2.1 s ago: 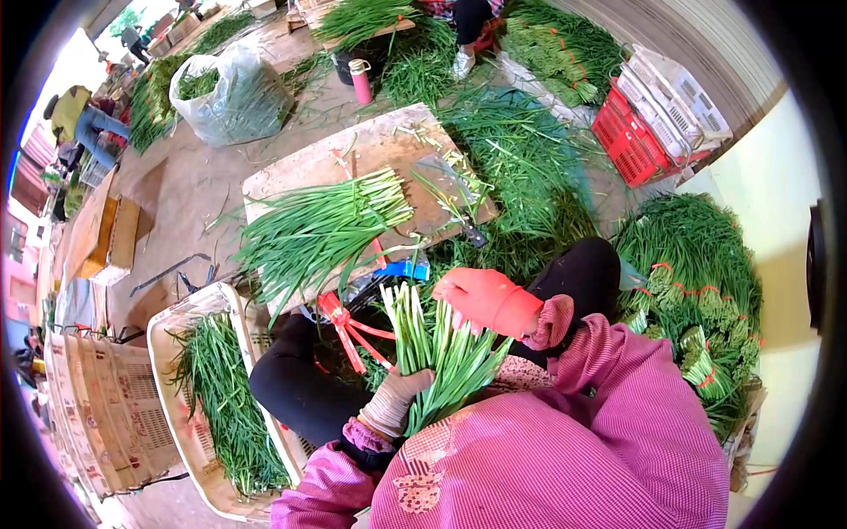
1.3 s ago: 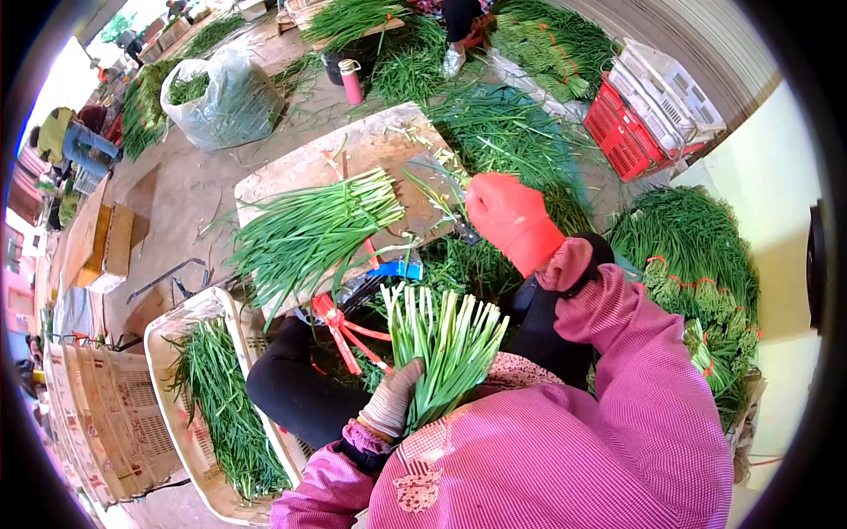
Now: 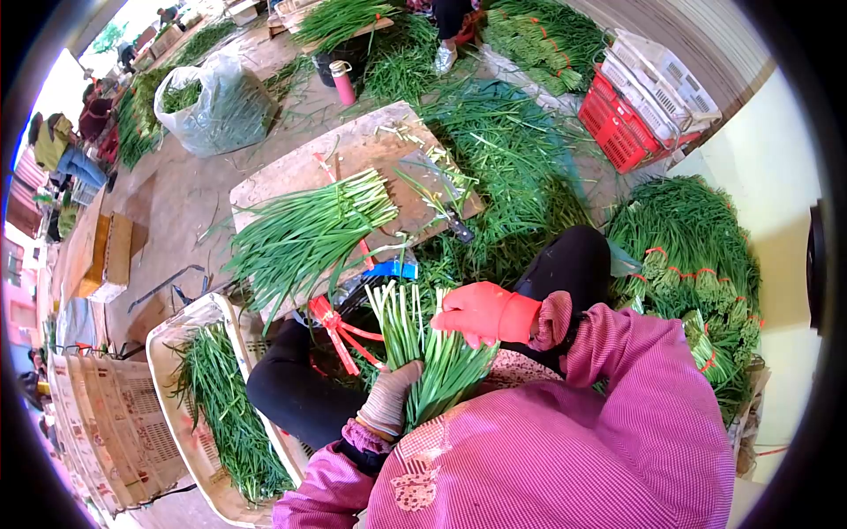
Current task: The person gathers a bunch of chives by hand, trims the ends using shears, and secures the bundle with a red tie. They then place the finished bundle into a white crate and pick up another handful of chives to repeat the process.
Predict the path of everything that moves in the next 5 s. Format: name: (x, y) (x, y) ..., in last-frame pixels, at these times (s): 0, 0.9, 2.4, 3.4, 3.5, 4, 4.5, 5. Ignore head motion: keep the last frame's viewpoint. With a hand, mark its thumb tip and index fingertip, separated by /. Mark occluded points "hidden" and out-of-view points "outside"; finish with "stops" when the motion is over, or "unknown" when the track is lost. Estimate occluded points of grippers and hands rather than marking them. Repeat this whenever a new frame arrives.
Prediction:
left hand: (423, 364)/(426, 345) (416, 357)/(427, 345) (432, 367)/(438, 347) (424, 365)/(432, 348) (426, 365)/(434, 347) (417, 356)/(434, 353) (420, 361)/(440, 356) (433, 370)/(445, 348)
right hand: (437, 319)/(454, 328) (441, 272)/(448, 260) (442, 320)/(466, 310) (471, 319)/(470, 314) (465, 310)/(470, 308) (454, 337)/(450, 319) (440, 298)/(448, 302) (497, 194)/(509, 164)

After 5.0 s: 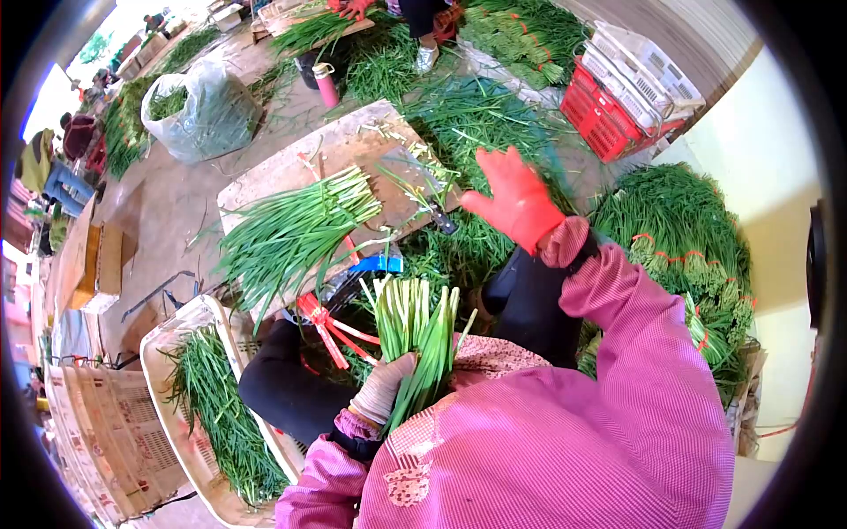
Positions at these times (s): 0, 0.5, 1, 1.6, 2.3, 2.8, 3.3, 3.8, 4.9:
left hand: (419, 358)/(431, 336) (399, 349)/(422, 339) (381, 342)/(410, 334) (391, 345)/(413, 336) (394, 339)/(427, 334) (391, 333)/(428, 328) (380, 339)/(414, 329) (398, 345)/(417, 333) (421, 356)/(420, 330)
right hand: (476, 183)/(485, 153) (425, 272)/(421, 259) (432, 228)/(428, 212) (400, 311)/(394, 304) (439, 307)/(440, 295) (451, 226)/(452, 225) (437, 228)/(436, 237) (414, 317)/(408, 290) (428, 233)/(416, 241)

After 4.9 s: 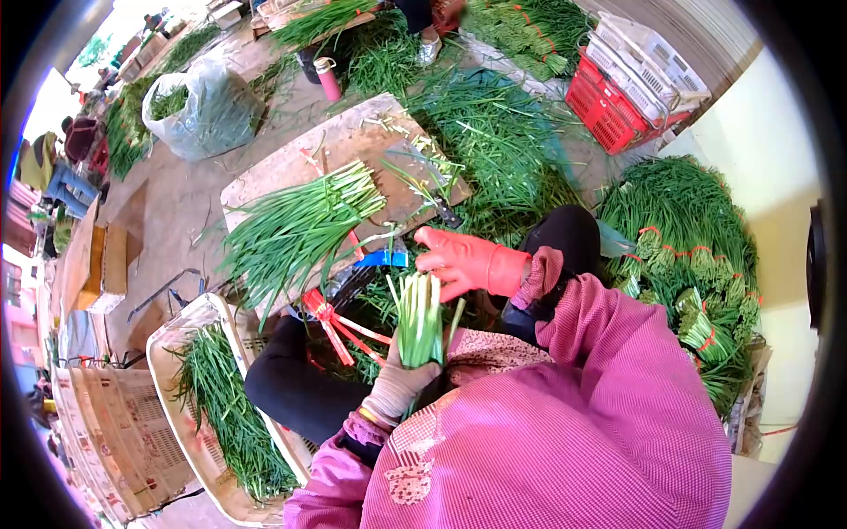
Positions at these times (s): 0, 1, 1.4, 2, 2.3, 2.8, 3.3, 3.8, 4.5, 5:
bunch of green chives: (420, 337) (402, 346) (402, 350) (402, 347) (402, 345) (406, 345) (411, 347) (415, 346) (422, 345) (425, 346)
left hand: (426, 352)/(425, 325) (382, 361)/(416, 345) (389, 357)/(409, 356) (384, 359)/(411, 347) (380, 358)/(407, 347) (383, 351)/(406, 352) (399, 354)/(417, 345) (400, 355)/(419, 348) (408, 360)/(431, 348) (412, 361)/(433, 347)
right hand: (432, 229)/(420, 236) (431, 254)/(431, 247) (412, 322)/(420, 309) (426, 319)/(422, 307) (430, 289)/(432, 284) (444, 240)/(449, 230) (402, 306)/(401, 296) (412, 314)/(425, 304) (438, 241)/(436, 235) (442, 270)/(446, 269)

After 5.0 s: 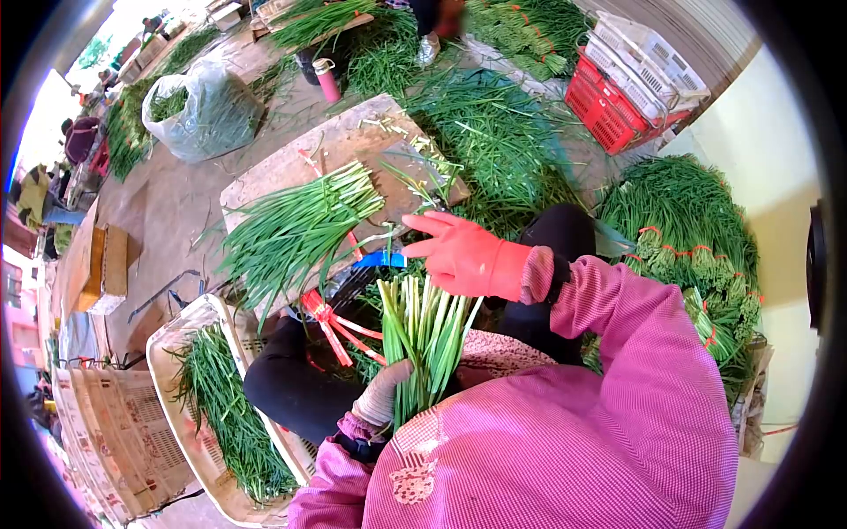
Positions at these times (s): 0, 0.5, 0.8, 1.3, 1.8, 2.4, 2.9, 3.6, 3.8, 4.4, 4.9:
bunch of green chives: (423, 346) (421, 344) (416, 346) (415, 345) (414, 345) (412, 346) (415, 345) (413, 342) (408, 339) (476, 190) (420, 228)
left hand: (410, 361)/(431, 347) (411, 364)/(431, 342) (404, 364)/(423, 346) (404, 362)/(426, 343) (403, 363)/(423, 347) (399, 364)/(421, 348) (403, 363)/(423, 349) (430, 372)/(424, 338) (428, 366)/(431, 341) (313, 345)/(311, 324) (400, 241)/(291, 168)
right hand: (440, 270)/(443, 270) (446, 236)/(456, 237) (439, 292)/(436, 289) (438, 283)/(439, 284) (439, 277)/(436, 284) (452, 223)/(457, 233) (467, 259)/(472, 262) (392, 293)/(371, 275) (370, 289)/(354, 274) (510, 51)/(495, 40) (320, 120)/(315, 89)

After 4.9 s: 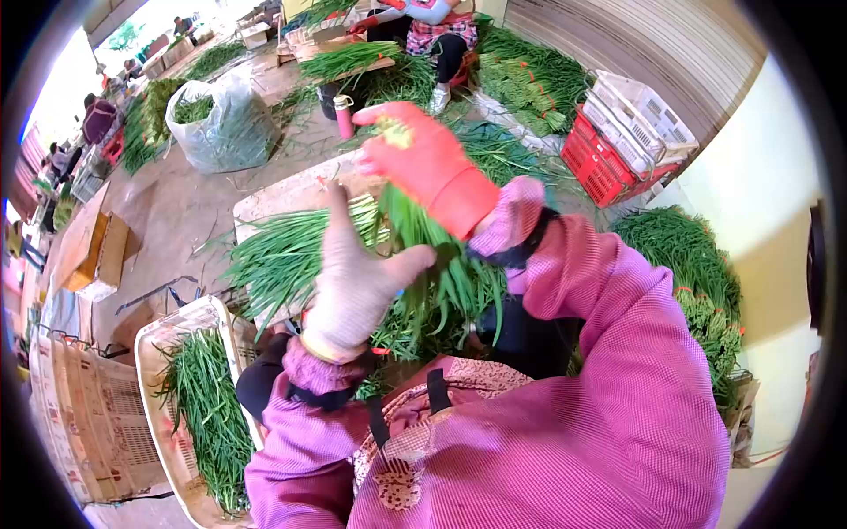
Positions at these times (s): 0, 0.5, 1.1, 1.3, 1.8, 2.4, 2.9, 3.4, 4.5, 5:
bunch of green chives: (434, 245) (371, 276) (334, 295) (334, 291) (339, 285) (345, 286) (337, 287) (336, 288) (323, 245) (175, 271)
left hand: (422, 248)/(338, 179) (327, 213)/(315, 197) (243, 269)/(247, 258) (249, 269)/(254, 261) (257, 272)/(264, 263) (265, 271)/(268, 256) (273, 274)/(272, 251) (287, 264)/(281, 244) (220, 273)/(235, 257) (112, 228)/(123, 219)
right hand: (366, 145)/(364, 120) (271, 198)/(282, 153) (432, 219)/(416, 226) (400, 295)/(389, 298) (363, 316)/(368, 302) (356, 309)/(359, 336) (355, 305)/(355, 328) (371, 304)/(369, 304) (459, 192)/(439, 196) (453, 293)/(457, 295)

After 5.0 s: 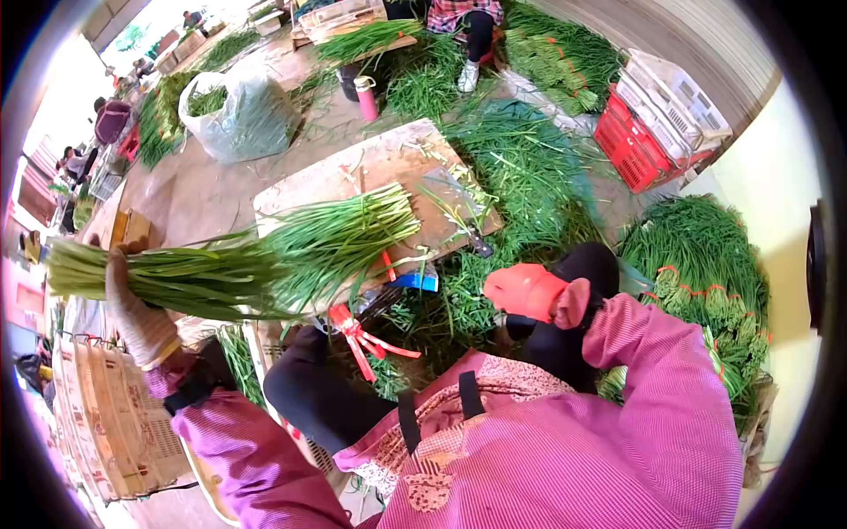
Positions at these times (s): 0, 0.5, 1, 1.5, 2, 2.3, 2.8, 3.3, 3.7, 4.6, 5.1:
bunch of green chives: (192, 278) (241, 250) (217, 281) (299, 227) (336, 230) (333, 235) (319, 239) stops
white plastic crate: (245, 403) (245, 403) (245, 403) (245, 403) (245, 403) (245, 403) (245, 403) (245, 403) (257, 418) (260, 408) (260, 408)
left hand: (116, 251)/(128, 238) (239, 246)/(221, 209) (210, 271)/(201, 233) (334, 202)/(339, 170) (389, 244)/(365, 191) (382, 241)/(363, 191) (377, 233)/(360, 195) (265, 280)/(243, 246) (226, 498)/(221, 498) (244, 419)/(221, 417) (255, 342)/(238, 337)
right hand: (488, 293)/(492, 295) (364, 207)/(394, 216) (375, 167)/(381, 181) (492, 342)/(510, 340) (455, 264)/(468, 276) (418, 181)/(414, 167) (368, 227)/(369, 190) (387, 237)/(359, 186) (367, 227)/(335, 205) (334, 258)/(307, 243) (333, 258)/(305, 248)

